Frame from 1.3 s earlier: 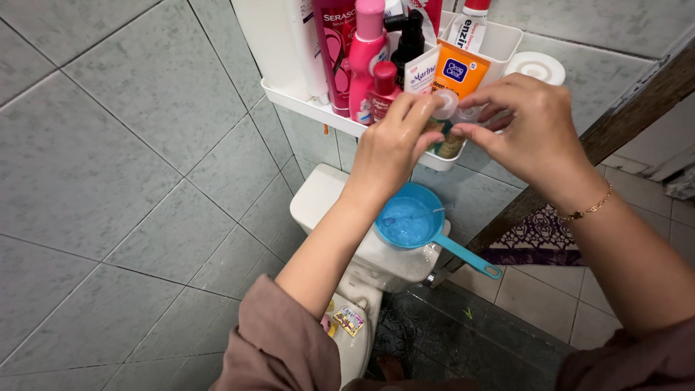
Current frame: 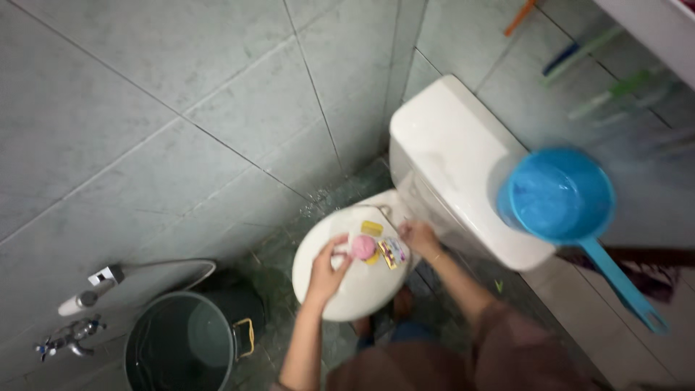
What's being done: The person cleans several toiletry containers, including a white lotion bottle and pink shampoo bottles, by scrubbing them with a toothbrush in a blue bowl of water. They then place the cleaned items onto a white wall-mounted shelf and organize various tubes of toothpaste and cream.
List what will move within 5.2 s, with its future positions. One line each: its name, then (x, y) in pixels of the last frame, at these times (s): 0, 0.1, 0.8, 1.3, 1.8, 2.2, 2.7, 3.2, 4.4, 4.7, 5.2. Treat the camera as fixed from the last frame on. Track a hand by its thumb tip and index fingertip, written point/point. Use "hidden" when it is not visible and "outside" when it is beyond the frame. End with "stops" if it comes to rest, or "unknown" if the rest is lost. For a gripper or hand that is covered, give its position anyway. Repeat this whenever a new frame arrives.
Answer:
Dove sachet: (393, 252) (391, 252) (375, 231) (326, 263) (329, 260) (359, 247) (660, 276) outside hidden hidden hidden
small yellow comb: (371, 228) (371, 228) (371, 228) (377, 228) (375, 229) (388, 264) (664, 351) outside outside outside outside
left hand: (353, 258)/(346, 237) (352, 271)/(346, 253) (362, 261)/(354, 248) (338, 271)/(337, 267) (329, 262)/(335, 263) (358, 242)/(360, 238) (625, 271)/(626, 262) (626, 289)/(636, 257) (568, 281)/(575, 267) (566, 284)/(575, 271) (640, 326)/(631, 312)
right hand: (399, 233)/(397, 230) (387, 248)/(394, 233) (372, 229)/(373, 226) (378, 235)/(382, 217) (376, 229)/(377, 224) (406, 271)/(397, 259) (669, 304)/(665, 284) outside outside outside outside

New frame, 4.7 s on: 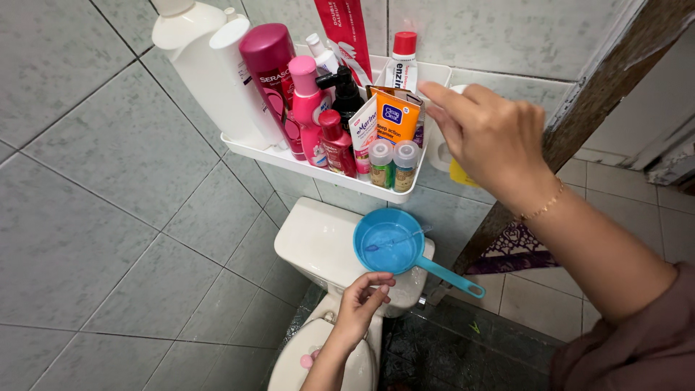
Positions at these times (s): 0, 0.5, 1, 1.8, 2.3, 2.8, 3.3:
small yellow comb: (463, 173) (460, 151) (457, 128) (422, 134) hidden hidden hidden
left hand: (386, 289)/(392, 277) (413, 292)/(410, 286) (400, 295)/(394, 262) (330, 303)/(330, 284) (283, 327)/(281, 312) (271, 352)/(264, 336) (331, 366)/(298, 349)
right hand: (429, 116)/(429, 104) (384, 267)/(386, 256) (486, 123)/(489, 110) (426, 118)/(422, 110) (442, 143)/(427, 126) (442, 224)/(436, 210) (405, 264)/(401, 258)

